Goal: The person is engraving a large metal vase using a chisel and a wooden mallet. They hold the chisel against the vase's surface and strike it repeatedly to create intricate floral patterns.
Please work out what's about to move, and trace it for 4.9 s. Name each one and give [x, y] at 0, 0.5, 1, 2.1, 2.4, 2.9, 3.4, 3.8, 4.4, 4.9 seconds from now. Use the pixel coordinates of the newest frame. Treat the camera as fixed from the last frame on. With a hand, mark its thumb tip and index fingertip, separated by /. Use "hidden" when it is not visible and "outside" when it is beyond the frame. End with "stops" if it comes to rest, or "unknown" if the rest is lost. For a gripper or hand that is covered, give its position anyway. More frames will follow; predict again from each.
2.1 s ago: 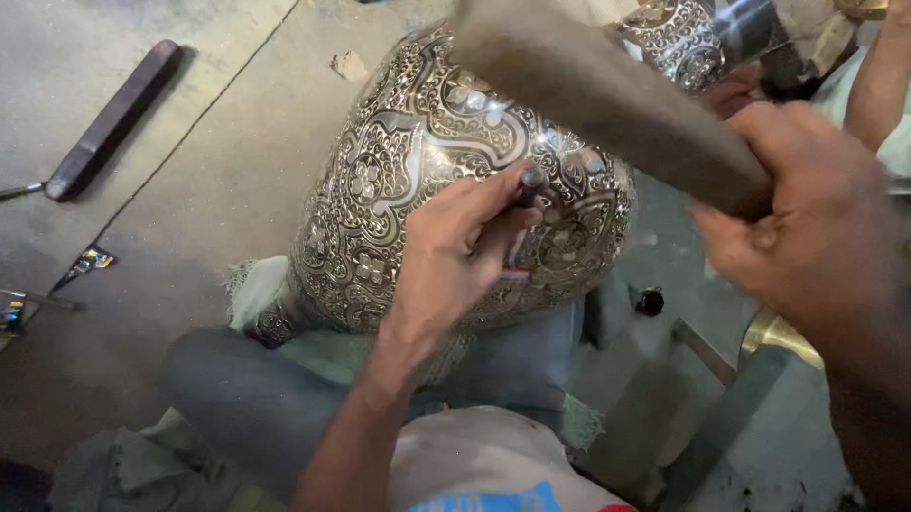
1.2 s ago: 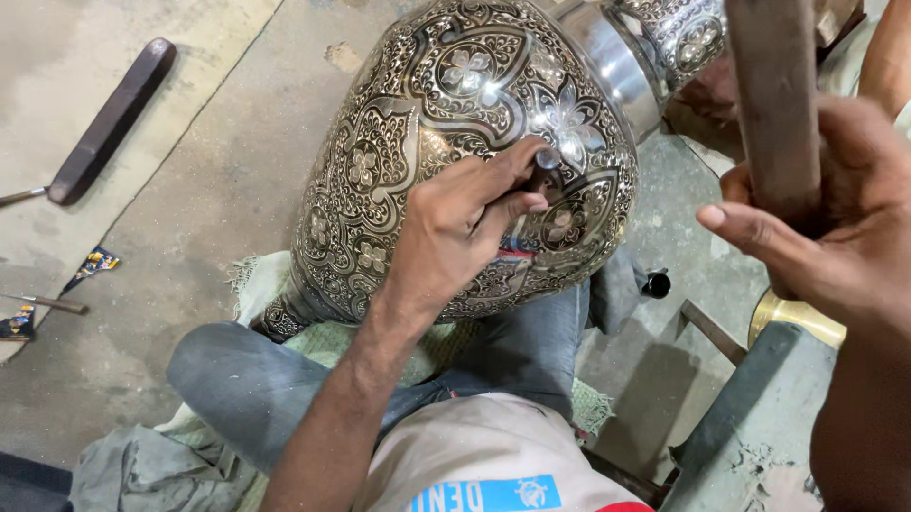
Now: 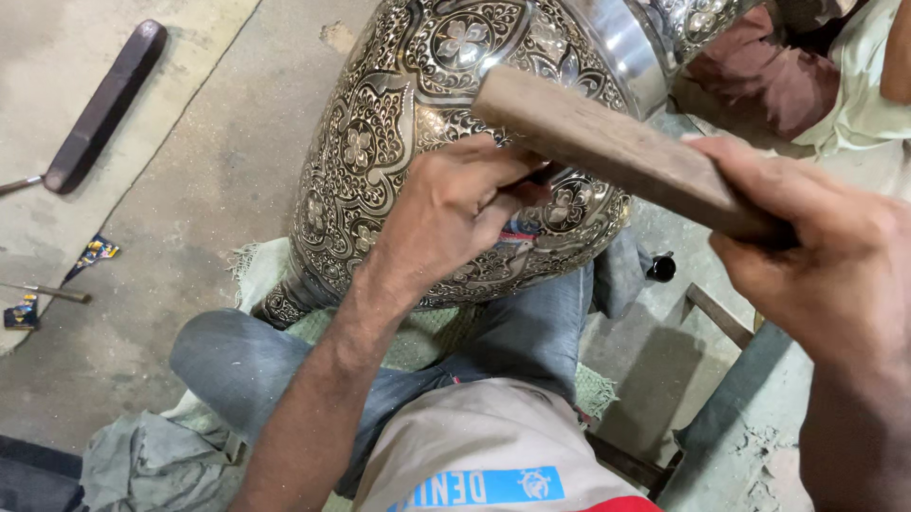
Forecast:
wooden mallet stick: [633, 156] [691, 105] [638, 161] [669, 169] [794, 128] [637, 189] [641, 200] [611, 212] [566, 229] [628, 128]
small metal engraving chisel: [545, 171] [558, 168] [553, 185] [520, 201] [521, 201] [514, 210] [511, 217] [491, 238] [467, 264] [380, 158]
left hand: [538, 187]/[557, 155] [535, 190]/[560, 155] [516, 203]/[553, 170] [527, 222]/[529, 181] [527, 216]/[532, 179] [529, 218]/[525, 179] [522, 222]/[519, 199] [495, 219]/[510, 209] [488, 227]/[498, 218] [421, 163]/[419, 154]
right hand: [720, 236]/[708, 151] [705, 221]/[706, 145] [724, 225]/[725, 150] [748, 230]/[752, 161] [750, 226]/[747, 162] [755, 219]/[727, 164] [774, 233]/[709, 160] [765, 228]/[693, 163] [734, 219]/[647, 170] [710, 180]/[719, 123]

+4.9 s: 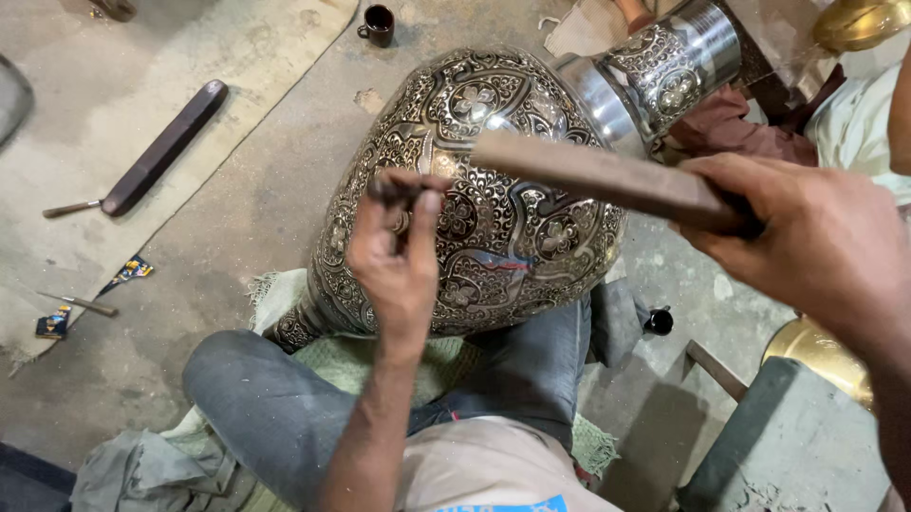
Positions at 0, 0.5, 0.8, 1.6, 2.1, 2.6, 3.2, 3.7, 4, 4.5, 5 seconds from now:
wooden mallet stick: [615, 181] [633, 136] [641, 57] [588, 133] [584, 143] [595, 100] [598, 162] [671, 105] [607, 171] [646, 141] [666, 146]
small metal engraving chisel: [399, 191] [491, 170] [485, 174] [492, 183] [498, 190] [505, 175] [514, 194] [533, 178] [535, 194] [550, 186] [556, 193]
left hand: [433, 197]/[432, 189] [513, 191]/[490, 148] [504, 194]/[493, 158] [506, 195]/[508, 169] [508, 202]/[514, 178] [515, 197]/[523, 165] [527, 203]/[531, 188] [532, 214]/[535, 184] [536, 212]/[548, 188] [532, 213]/[555, 184] [541, 221]/[552, 190]
right hand: [687, 226]/[693, 179] [726, 165]/[727, 146] [688, 133]/[701, 93] [723, 144]/[702, 104] [705, 148]/[694, 124] [713, 167]/[715, 129] [711, 178]/[703, 147] [683, 173]/[695, 150] [721, 205]/[720, 183] [711, 222]/[725, 198] [689, 205]/[711, 200]

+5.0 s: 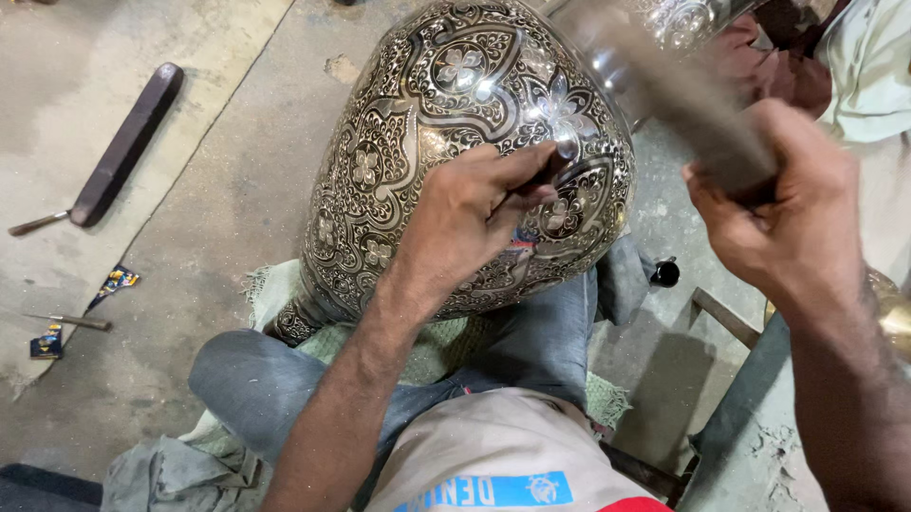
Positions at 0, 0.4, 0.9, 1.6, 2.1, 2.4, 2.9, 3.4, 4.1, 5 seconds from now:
wooden mallet stick: [676, 97] [762, 91] [635, 142] [629, 157] [769, 159] [631, 166] [702, 172] [664, 165] [628, 193] [539, 221]
small metal engraving chisel: [557, 159] [561, 164] [562, 173] [563, 178] [569, 181] [561, 189] [554, 192] [536, 193] [513, 222] [473, 275]
left hand: [542, 192]/[551, 157] [539, 200]/[556, 164] [536, 218]/[565, 156] [536, 202]/[562, 183] [531, 205]/[561, 172] [536, 205]/[563, 178] [523, 211]/[548, 186] [522, 217]/[529, 187] [531, 222]/[528, 221] [492, 245]/[498, 242]
right hand: [704, 162]/[728, 154] [696, 175]/[713, 167] [701, 211]/[711, 173] [709, 212]/[701, 179] [677, 222]/[682, 209] [706, 228]/[710, 186] [712, 226]/[731, 203] [716, 221]/[733, 205] [710, 241]/[724, 190] [684, 234]/[685, 202]

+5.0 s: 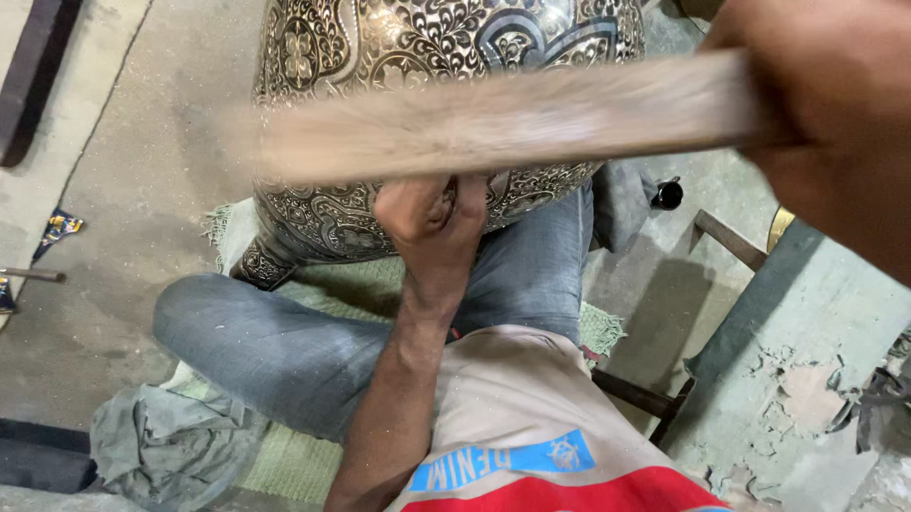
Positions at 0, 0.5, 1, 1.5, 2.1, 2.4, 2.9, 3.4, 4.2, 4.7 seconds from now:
wooden mallet stick: [520, 121] [485, 190] [507, 179] [427, 233] [422, 238] [506, 190] [686, 87] [611, 179] [676, 99] [638, 154]
small metal engraving chisel: [447, 196] [456, 150] [449, 227] [464, 168] [451, 172] [475, 155] [168, 147] [452, 99] [532, 119] [532, 117]
left hand: [468, 159]/[475, 154] [487, 163]/[469, 152] [490, 185]/[470, 152] [481, 189]/[458, 165] [502, 178]/[480, 157] [496, 166]/[464, 147] [171, 98]/[134, 90] [481, 111]/[450, 58] [553, 115]/[541, 92] [553, 142]/[535, 112]
right hand: [696, 125]/[701, 79] [694, 132]/[661, 103] [653, 141]/[652, 110] [646, 170]/[654, 146] [645, 185]/[662, 149] [610, 135]/[633, 101] [612, 165]/[634, 153] [540, 219]/[551, 207] [744, 193]/[768, 137] [760, 179]/[745, 111]

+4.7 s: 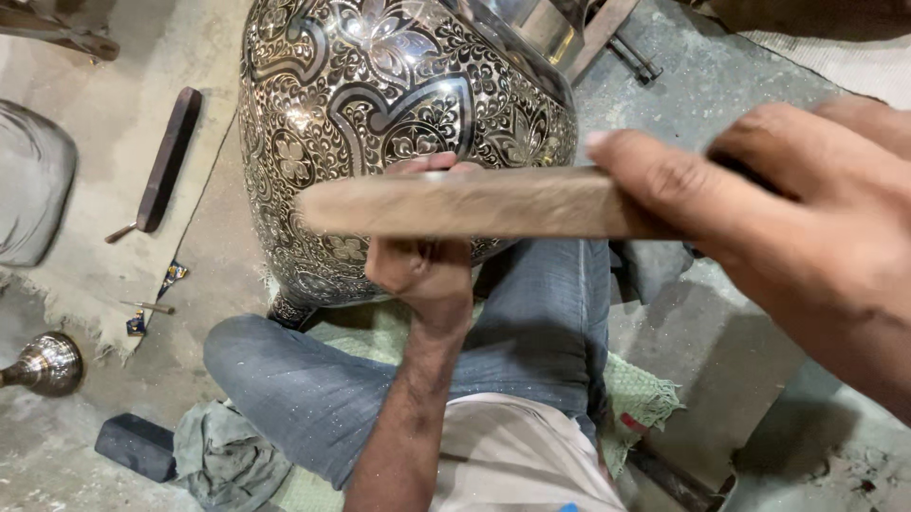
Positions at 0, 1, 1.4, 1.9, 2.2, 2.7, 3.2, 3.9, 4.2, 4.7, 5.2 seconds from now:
wooden mallet stick: [498, 203] [412, 237] [420, 200] [517, 165] [540, 138] [544, 141] [550, 162] [711, 145] [676, 169] [663, 155] [600, 176]
small metal engraving chisel: [436, 172] [438, 180] [441, 193] [444, 207] [460, 177] [475, 170] [488, 165] [508, 157] [514, 160] [529, 161] [531, 170]
left hand: [466, 193]/[436, 168] [450, 191]/[441, 163] [477, 196]/[467, 176] [469, 184]/[467, 169] [476, 177]/[468, 169] [483, 178]/[471, 173] [497, 185]/[502, 142] [498, 182]/[508, 128] [477, 178]/[512, 130] [489, 180]/[525, 144] [509, 183]/[530, 166]
right hand: [669, 222]/[596, 150] [614, 209]/[555, 134] [643, 222]/[606, 154] [659, 208]/[644, 132] [680, 205]/[668, 136] [667, 210]/[663, 139] [681, 219]/[674, 180] [661, 249]/[691, 207] [657, 268]/[675, 234] [644, 260]/[656, 249] [626, 278]/[650, 242]

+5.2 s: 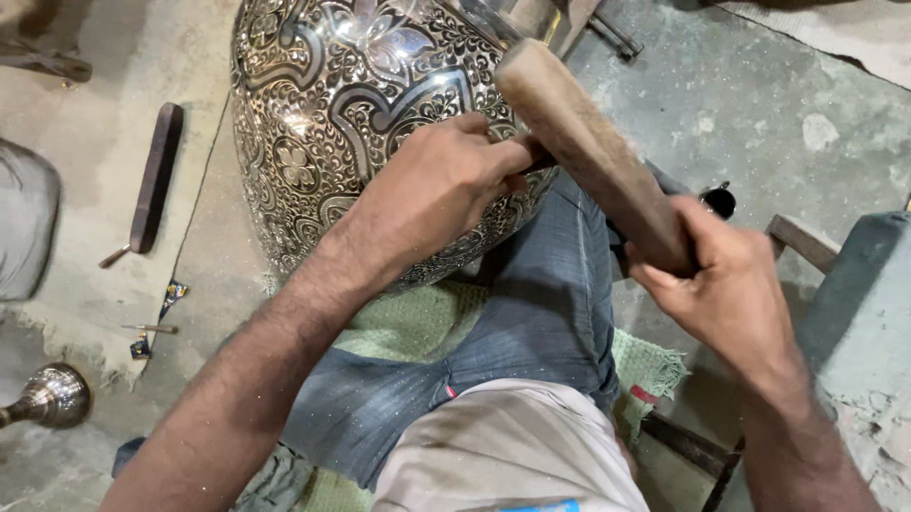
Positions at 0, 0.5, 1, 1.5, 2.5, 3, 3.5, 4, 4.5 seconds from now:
wooden mallet stick: [598, 156] [711, 158] [591, 191] [727, 227] [583, 148] [472, 254] [475, 230] [508, 201] [472, 211]
small metal engraving chisel: [532, 156] [551, 170] [535, 177] [548, 195] [430, 178] [425, 191] [431, 186] [444, 179] [442, 166]
left hand: [511, 171]/[531, 152] [502, 171]/[548, 152] [499, 186]/[535, 175] [510, 200]/[546, 184] [454, 169]/[419, 146] [460, 178]/[438, 160] [422, 218]/[434, 170] [477, 206]/[455, 182] [485, 181]/[468, 168]
right hand: [631, 254]/[651, 217] [618, 268]/[637, 254] [598, 275]/[621, 258] [601, 284]/[622, 284] [727, 198]/[734, 130] [734, 208]/[631, 156] [710, 199]/[617, 151] [730, 206]/[633, 167] [733, 175]/[647, 150]

